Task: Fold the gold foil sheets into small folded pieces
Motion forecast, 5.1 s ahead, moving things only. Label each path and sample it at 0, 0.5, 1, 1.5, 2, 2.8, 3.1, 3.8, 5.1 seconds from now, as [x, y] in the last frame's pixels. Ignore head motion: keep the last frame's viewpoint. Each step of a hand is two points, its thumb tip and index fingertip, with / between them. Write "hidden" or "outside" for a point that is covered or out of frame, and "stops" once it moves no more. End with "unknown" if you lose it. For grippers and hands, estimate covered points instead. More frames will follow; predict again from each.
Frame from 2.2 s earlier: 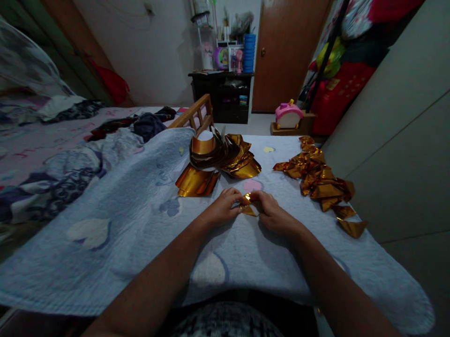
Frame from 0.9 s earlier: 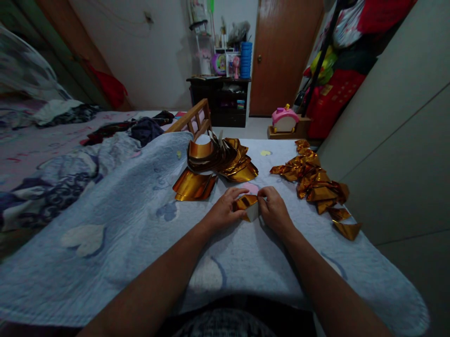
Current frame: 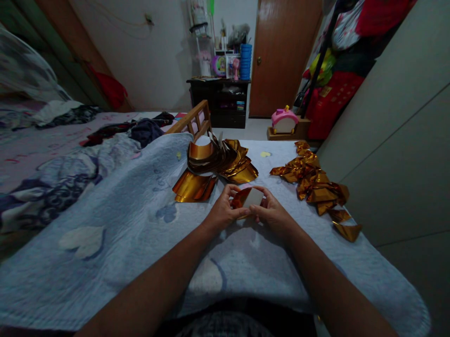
small gold foil sheet: [247, 201] [247, 203] [249, 199] [248, 208] [248, 209] [248, 212] stops
left hand: [252, 211]/[239, 193] [246, 198]/[240, 195] [247, 213]/[241, 188] [246, 215]/[246, 207] [244, 216]/[247, 206] [244, 216]/[250, 210] [244, 216]/[251, 207] [243, 216]/[247, 193] [244, 216]/[248, 189]
right hand: [249, 206]/[252, 190] [246, 210]/[247, 193] [257, 207]/[255, 189] [256, 209]/[253, 191] [256, 202]/[254, 192] [253, 202]/[250, 203] [252, 203]/[249, 204] stops

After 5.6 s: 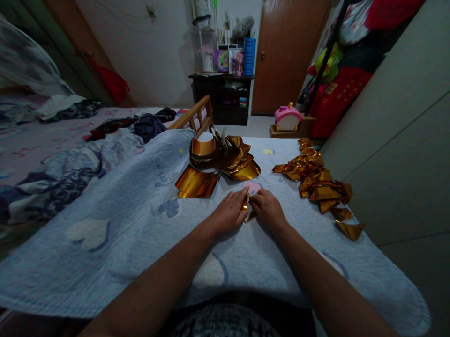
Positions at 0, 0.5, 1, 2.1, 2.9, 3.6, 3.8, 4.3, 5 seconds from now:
left hand: [245, 212]/[251, 188] [245, 212]/[250, 188] [245, 212]/[251, 186] [248, 212]/[256, 204] stops
right hand: [252, 201]/[248, 204] [251, 201]/[247, 203] [255, 203]/[246, 202] [258, 201]/[248, 195] [256, 201]/[248, 196] [255, 202]/[248, 197] [255, 202]/[248, 197] [255, 202]/[248, 197] [259, 207]/[255, 209]

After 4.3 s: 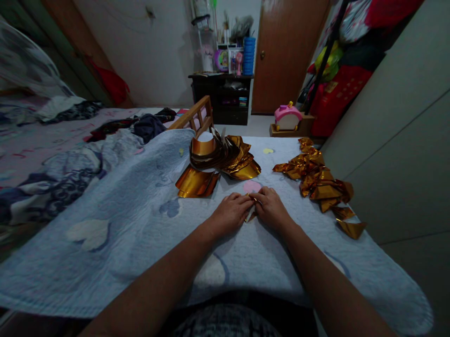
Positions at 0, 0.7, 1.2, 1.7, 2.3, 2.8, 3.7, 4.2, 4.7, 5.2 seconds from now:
small gold foil sheet: [251, 209] [252, 208] [252, 207] [250, 207] [251, 204] [254, 204] [252, 203] [252, 201] stops
left hand: [250, 212]/[257, 204] [249, 212]/[256, 203] [250, 211]/[257, 212] [244, 211]/[244, 210] [251, 220]/[247, 211] [247, 212]/[249, 209] [248, 215]/[251, 215] [246, 214]/[249, 214] [241, 208]/[245, 208] [240, 207]/[244, 209]
right hand: [256, 201]/[248, 196] [260, 206]/[255, 208] [264, 205]/[256, 201] [261, 206]/[251, 203] [262, 204]/[253, 200] [261, 203]/[254, 200] [263, 204]/[254, 199] [266, 206]/[252, 198] [260, 201]/[252, 200] [260, 206]/[253, 206]

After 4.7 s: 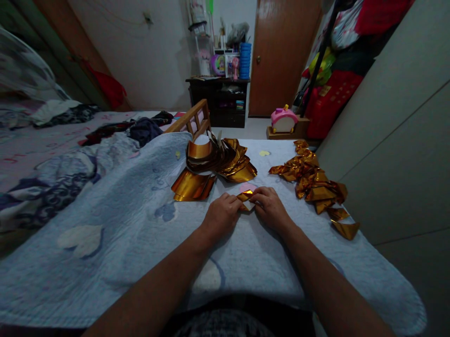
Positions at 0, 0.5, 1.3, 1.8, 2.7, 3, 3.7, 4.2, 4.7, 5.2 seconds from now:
left hand: [237, 211]/[242, 210] [237, 210]/[240, 212] [233, 208]/[237, 208] [237, 205]/[236, 209] [239, 205]/[233, 209] [238, 206]/[233, 205] [244, 203]/[242, 205] [248, 206]/[244, 211] [250, 211]/[248, 215] [246, 208]/[245, 213]
right hand: [257, 204]/[249, 203] [256, 208]/[249, 209] [252, 208]/[248, 208] [252, 206]/[250, 207] [252, 203]/[250, 205] [252, 203]/[251, 204] [250, 204]/[255, 209] [248, 205]/[251, 209] [249, 208]/[250, 211] [255, 206]/[259, 211]

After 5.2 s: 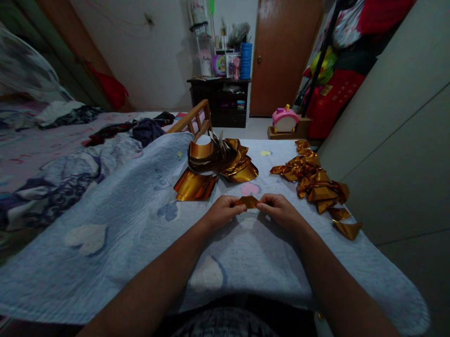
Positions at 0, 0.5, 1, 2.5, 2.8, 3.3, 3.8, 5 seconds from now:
left hand: [247, 208]/[246, 213] [241, 203]/[241, 210] [238, 207]/[240, 203] [236, 209]/[240, 207] [238, 208]/[244, 207] [243, 207]/[245, 203] [242, 203]/[244, 202] [243, 200]/[243, 198]
right hand: [256, 206]/[261, 210] [260, 207]/[260, 212] [260, 207]/[263, 212] [261, 203]/[261, 199] [260, 205]/[257, 202] [250, 204]/[249, 204] [254, 203]/[251, 204] [252, 210]/[252, 202]

